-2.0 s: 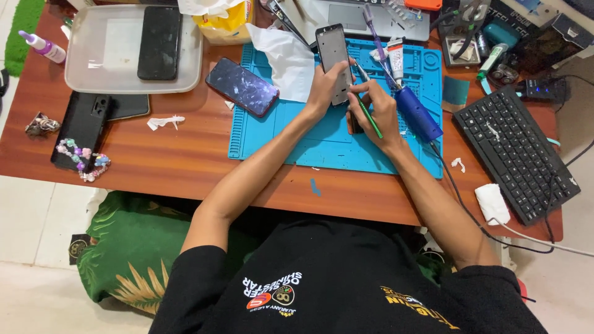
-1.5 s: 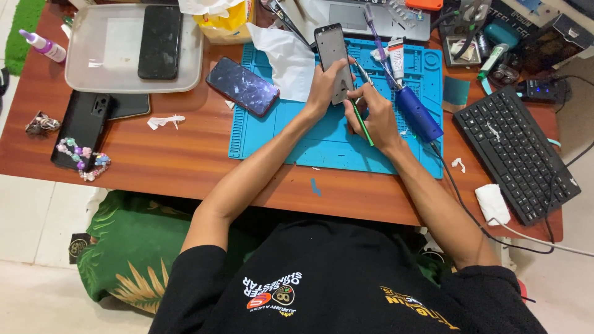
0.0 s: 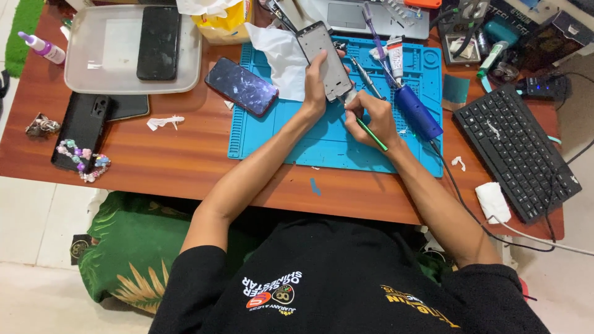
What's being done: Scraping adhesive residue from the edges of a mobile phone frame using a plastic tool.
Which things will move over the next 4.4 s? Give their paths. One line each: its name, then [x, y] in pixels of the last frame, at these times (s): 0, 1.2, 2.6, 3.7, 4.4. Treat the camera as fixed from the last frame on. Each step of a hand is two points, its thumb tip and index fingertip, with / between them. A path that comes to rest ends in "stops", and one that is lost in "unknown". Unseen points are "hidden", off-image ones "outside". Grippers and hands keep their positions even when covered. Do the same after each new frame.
grey phone frame with black edges: [325, 61] [322, 61] [345, 67] [338, 68] [334, 67]
thin green-handled scraping tool: [367, 129] [368, 129] [369, 124] [368, 117] [365, 116]
left hand: [326, 50]/[344, 54] [322, 51]/[342, 54] [354, 67]/[362, 60] [350, 60]/[359, 67] [343, 56]/[356, 65]
right hand: [347, 112]/[351, 113] [350, 111]/[352, 114] [355, 102]/[356, 102] [353, 95]/[356, 95] [350, 97]/[353, 95]

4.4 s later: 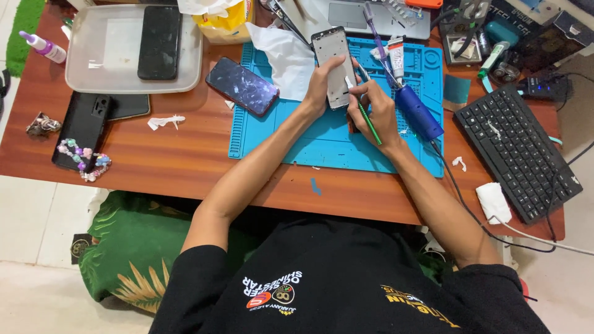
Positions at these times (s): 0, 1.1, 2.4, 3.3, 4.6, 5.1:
grey phone frame with black edges: [335, 67] [337, 68] [344, 72] stops
left hand: [344, 56]/[357, 65] [350, 61]/[358, 65] [355, 67]/[361, 71] [356, 66]/[362, 74] [351, 59]/[360, 71] [351, 60]/[359, 71]

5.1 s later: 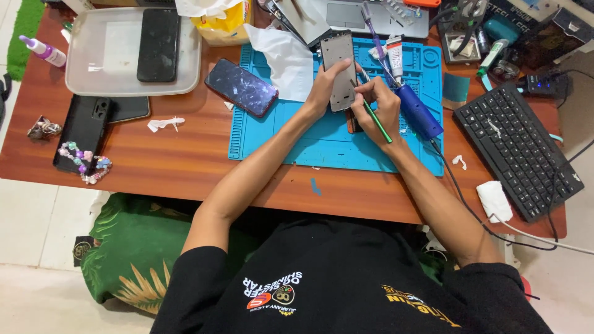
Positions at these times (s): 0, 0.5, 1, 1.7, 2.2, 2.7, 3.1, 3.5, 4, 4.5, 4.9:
right hand: [357, 95]/[359, 94] [360, 91]/[362, 89] [355, 96]/[355, 94] [362, 92]/[363, 93] [363, 91]/[362, 92] [365, 88]/[366, 89] [354, 91]/[355, 80] [354, 94]/[357, 91] [350, 99]/[352, 98] stops

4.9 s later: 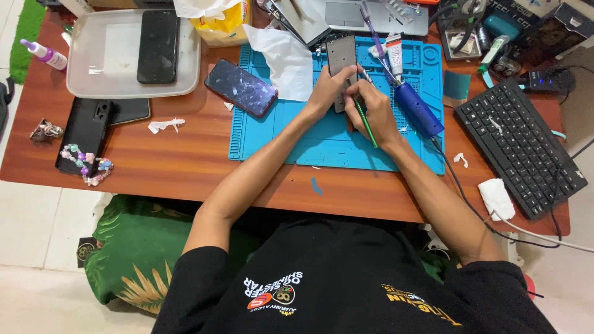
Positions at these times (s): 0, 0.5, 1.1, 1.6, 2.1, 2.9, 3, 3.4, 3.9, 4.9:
thin green-handled scraping tool: [363, 119] [366, 118] [369, 117] [369, 117] [374, 114] [369, 115] stops
right hand: [347, 98]/[349, 99] [352, 93]/[349, 92] [353, 94]/[357, 91] [351, 92]/[358, 88] [349, 90]/[358, 93] stops

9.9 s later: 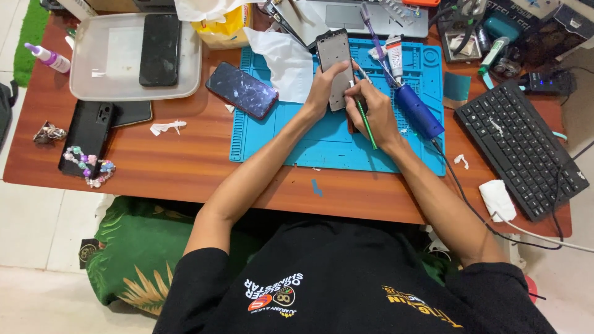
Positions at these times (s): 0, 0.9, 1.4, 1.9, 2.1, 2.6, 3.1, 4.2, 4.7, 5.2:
thin green-handled scraping tool: [364, 120] [373, 118] [369, 112] stops
left hand: [346, 63]/[356, 67] [347, 61]/[355, 67] [342, 60]/[351, 64] [346, 60]/[354, 65] [342, 56]/[355, 67] [336, 50]/[356, 66] stops
right hand: [347, 98]/[349, 98] [355, 89]/[361, 87] [357, 91]/[354, 78] [353, 95]/[360, 95] [352, 95]/[359, 95] [352, 93]/[358, 94] [348, 94]/[352, 92] [355, 89]/[362, 90] [354, 89]/[361, 90] [351, 92]/[358, 91]

